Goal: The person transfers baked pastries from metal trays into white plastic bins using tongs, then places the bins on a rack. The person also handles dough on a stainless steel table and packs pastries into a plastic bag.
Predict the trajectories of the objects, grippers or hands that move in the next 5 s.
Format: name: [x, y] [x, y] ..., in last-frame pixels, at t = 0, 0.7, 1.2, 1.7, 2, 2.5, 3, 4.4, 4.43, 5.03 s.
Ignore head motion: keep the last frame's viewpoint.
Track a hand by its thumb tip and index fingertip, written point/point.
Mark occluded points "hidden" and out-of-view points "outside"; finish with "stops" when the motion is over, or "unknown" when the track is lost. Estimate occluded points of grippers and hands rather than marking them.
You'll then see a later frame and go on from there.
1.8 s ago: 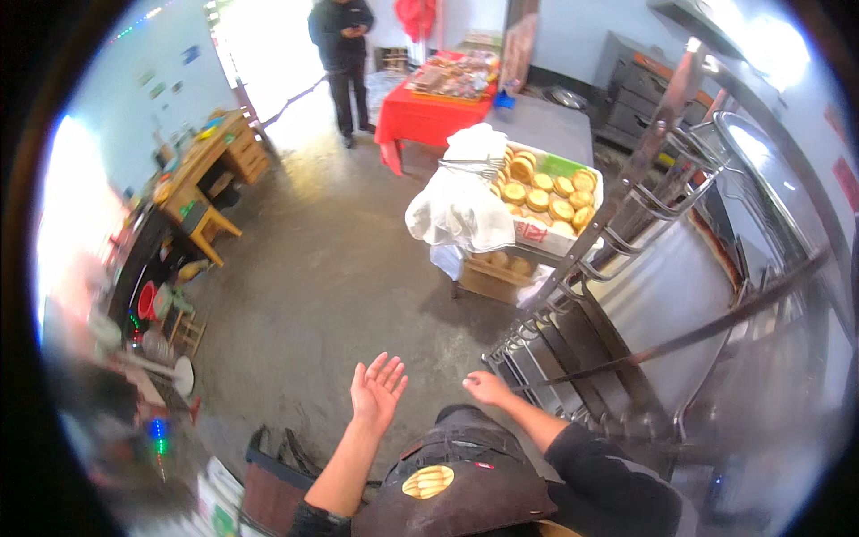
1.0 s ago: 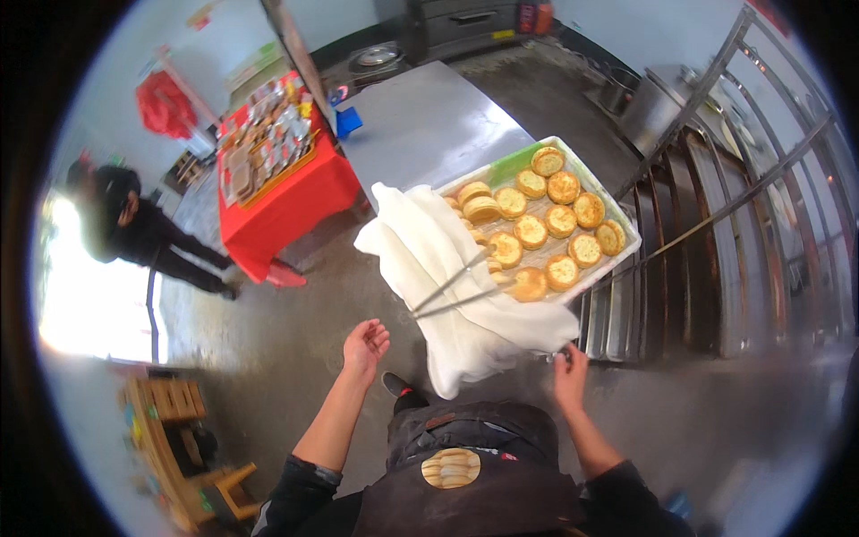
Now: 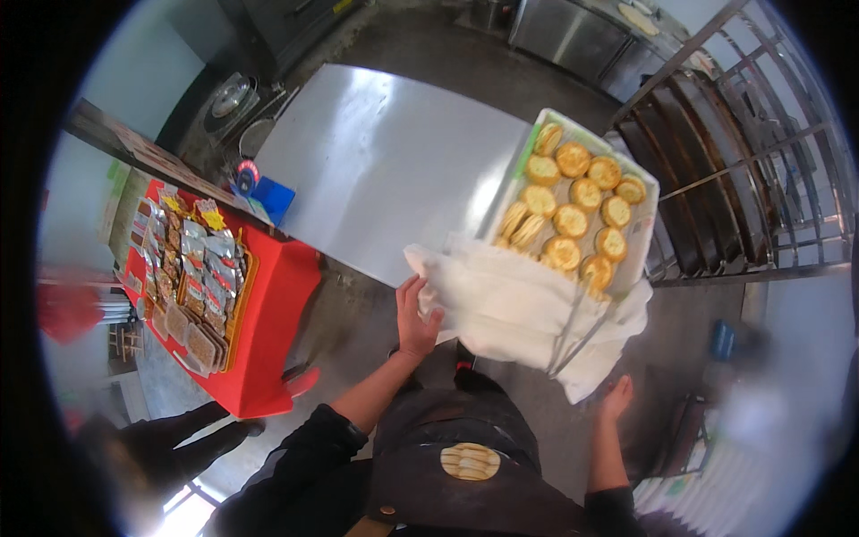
white plastic bin filled with pastries: hidden [471, 283] [461, 248] [415, 277] [400, 315] [375, 418] [307, 415] [399, 159] stops
white cloth: [526, 311] [522, 289] [522, 289] [522, 289] [522, 289] [522, 289] [522, 289] [528, 316] [529, 314] [546, 317]
metal tongs: [580, 336] [580, 336] [580, 336] [580, 336] [580, 336] [580, 336] [580, 336] [580, 336] [580, 336] [589, 320]
round wicker basket: [461, 328] [440, 301] [458, 312] stops
left hand: [439, 309]/[425, 281] [431, 327]/[428, 320] [459, 249]/[440, 256] [423, 306]/[427, 304] [411, 369]/[414, 362] [403, 477]/[403, 465] [364, 488]/[368, 468] [483, 257]/[469, 252] [481, 260]/[466, 252] [457, 301]/[449, 286]
right hand: [629, 379]/[625, 376] [500, 313]/[494, 318] [506, 274]/[497, 270] [494, 306]/[496, 300] [481, 350]/[480, 345] [461, 435]/[461, 428] [439, 406]/[438, 393] [622, 282]/[631, 265] [627, 294]/[638, 278] [578, 341]/[609, 303]

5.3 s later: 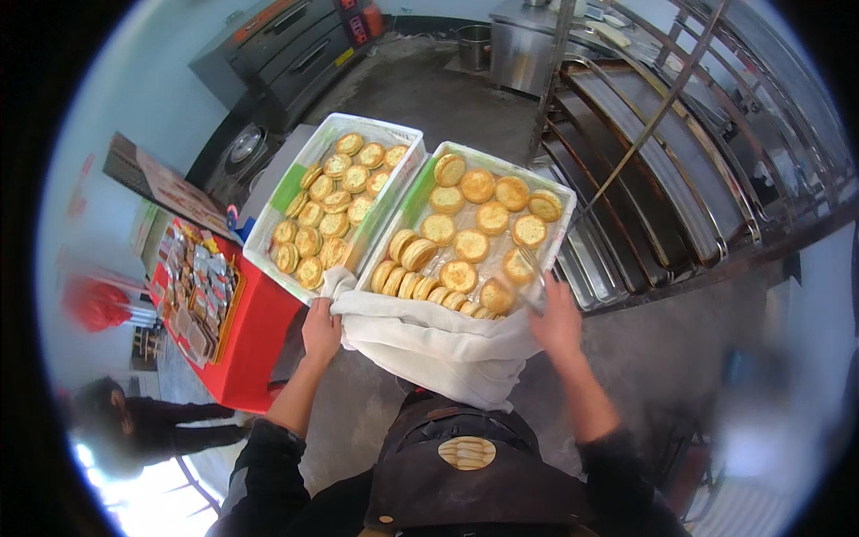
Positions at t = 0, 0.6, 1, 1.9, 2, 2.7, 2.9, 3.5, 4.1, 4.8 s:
clear plastic bag: hidden hidden hidden hidden hidden hidden hidden [527, 395] [556, 441] [450, 355]
left hand: [337, 317]/[331, 306] [355, 304]/[347, 286] [322, 344]/[315, 341] [375, 374]/[380, 368] [370, 373]/[377, 366] [360, 466]/[356, 465] [374, 481]/[377, 481] [398, 499]/[401, 501] [507, 461]/[527, 443] [439, 346]/[456, 309]
right hand: [533, 316]/[547, 276] [517, 284]/[533, 259] [558, 350]/[558, 352] [493, 356]/[490, 353] [484, 361]/[482, 358] [477, 363]/[475, 357] [501, 369]/[499, 365] [536, 393]/[536, 391] [566, 460]/[572, 441] [502, 338]/[510, 313]

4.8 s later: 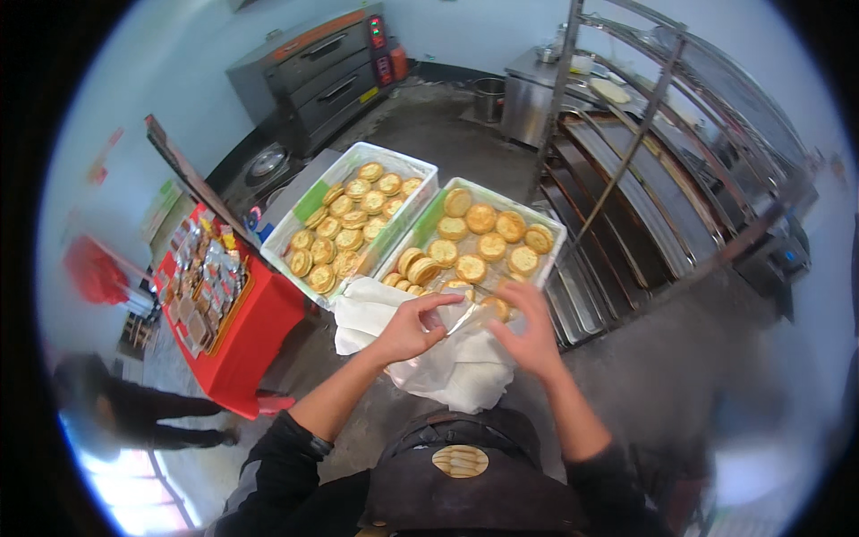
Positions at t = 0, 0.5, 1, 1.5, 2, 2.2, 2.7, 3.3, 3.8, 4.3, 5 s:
metal tongs: [494, 285] [494, 285] [494, 285] [494, 285] [494, 285] [494, 290] [480, 248] [436, 244] [433, 256] [474, 235] [424, 300]
clear plastic bag: [450, 342] [418, 304] [431, 316] [411, 279] [393, 275] [391, 345] [401, 345] [404, 347] [404, 337] [403, 289] [383, 287]
stack of round golden pastries: [417, 266] [417, 266] [417, 266] [417, 266] [417, 266] [417, 266] [417, 266] [416, 267] [419, 271] [448, 230] [399, 296]
left hand: [440, 334]/[459, 301] [404, 308]/[393, 286] [393, 285]/[393, 291] [351, 277]/[352, 269] [359, 332]/[357, 323] [381, 386]/[366, 376] [386, 383]/[383, 374] [384, 380]/[387, 378] [376, 364]/[381, 363] [359, 291]/[362, 289] [345, 283]/[355, 288]
right hand: [497, 329]/[506, 306] [437, 298]/[436, 307] [463, 311]/[477, 315] [467, 278]/[473, 262] [443, 294]/[438, 269] [501, 301]/[503, 274] [511, 253]/[498, 228] [465, 237]/[441, 219] [454, 255]/[436, 244] [490, 261]/[481, 252] [441, 307]/[448, 286]

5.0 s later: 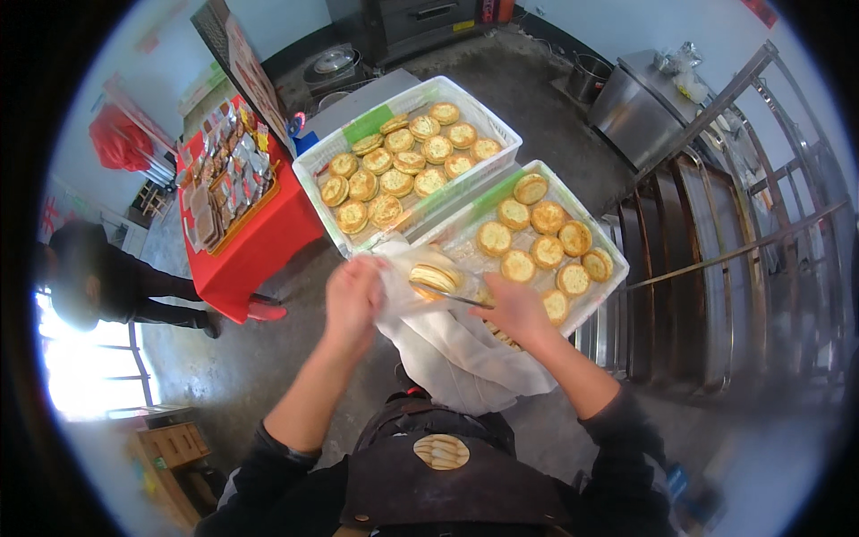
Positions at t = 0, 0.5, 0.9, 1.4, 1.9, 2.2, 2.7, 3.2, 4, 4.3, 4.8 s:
metal tongs: [459, 294] [508, 273] [504, 273] [504, 275] [486, 279] [491, 278] [498, 271] [497, 272] [486, 284] [487, 285] [480, 285]
clear plastic bag: [423, 282] [415, 262] [409, 272] [405, 278] [406, 278] [408, 278] [412, 277] [406, 282] stops
left hand: [379, 262]/[389, 271] [349, 240]/[363, 243] [335, 265]/[351, 266] [327, 281]/[341, 279] [328, 281]/[344, 277] [324, 280]/[346, 276] [332, 273]/[355, 272] [322, 285]/[345, 284] [324, 296]/[345, 292] [313, 295]/[338, 284] [312, 299]/[336, 289]
right hand: [475, 310]/[491, 288] [543, 299]/[537, 268] [522, 283]/[515, 258] [522, 287]/[511, 256] [500, 284]/[494, 268] [513, 286]/[516, 265] [523, 279]/[528, 254] [522, 281]/[524, 254] [500, 295]/[502, 269] [506, 292]/[508, 272] [494, 296]/[497, 275]

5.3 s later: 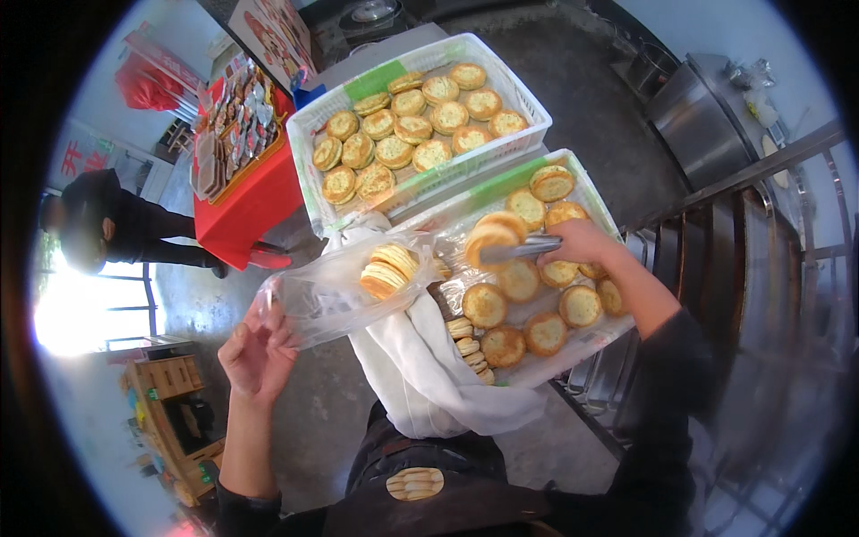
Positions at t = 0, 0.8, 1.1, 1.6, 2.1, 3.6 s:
metal tongs: [521, 250] [393, 316] [539, 310] [517, 328] [517, 328] hidden
clear plastic bag: [356, 289] [286, 318] [302, 332] [350, 322] [353, 322] [152, 225]
stack of round golden pastries: [389, 271] [285, 322] [296, 329] [343, 320] [340, 322] [153, 229]
stack of round golden pastries: [494, 242] [265, 321] [281, 354] [357, 334] [324, 359] [161, 220]
left hand: [239, 326]/[278, 281] [234, 341]/[265, 249] [242, 343]/[290, 233] [274, 362]/[287, 268] [252, 319]/[290, 260] [127, 214]/[133, 211]
right hand: [539, 265]/[550, 246] [425, 359]/[475, 334] [525, 338]/[563, 340] [439, 289]/[436, 294] [426, 268]/[431, 276] [241, 262]/[246, 250]

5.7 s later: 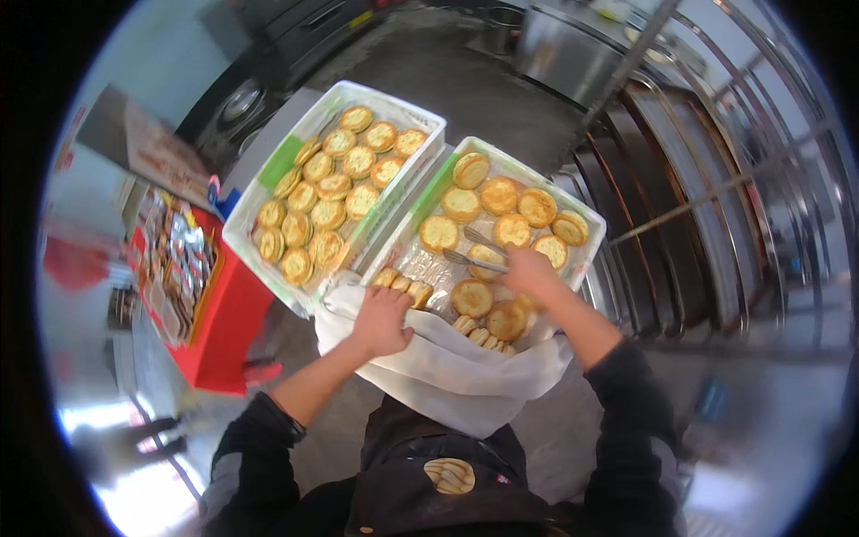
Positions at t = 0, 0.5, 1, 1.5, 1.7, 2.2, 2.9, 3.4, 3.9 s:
white cloth: [436, 362] [426, 364] [420, 363] [412, 358] stops
metal tongs: [481, 254] [459, 276] [465, 260] [490, 261] [482, 250] [470, 238] [476, 284] [451, 275] [450, 282]
round golden pastry: [438, 234] [439, 236] [446, 228] [462, 208] [460, 207] [460, 207] [458, 304] [435, 301] [435, 304]
left hand: [406, 329]/[409, 309] [447, 351]/[452, 327] [446, 352]/[447, 340] [464, 360]/[455, 344] [480, 367]/[468, 357] [474, 363]/[464, 372] [464, 365]/[459, 376] [474, 354]/[461, 362] [479, 348]/[452, 348]
right hand: [498, 276]/[510, 259] [454, 265]/[457, 288] [460, 254]/[461, 269] [490, 254]/[491, 277] [481, 239]/[481, 265] [469, 229]/[467, 257] [500, 286]/[482, 263] [474, 273]/[452, 255] [476, 276]/[455, 258]

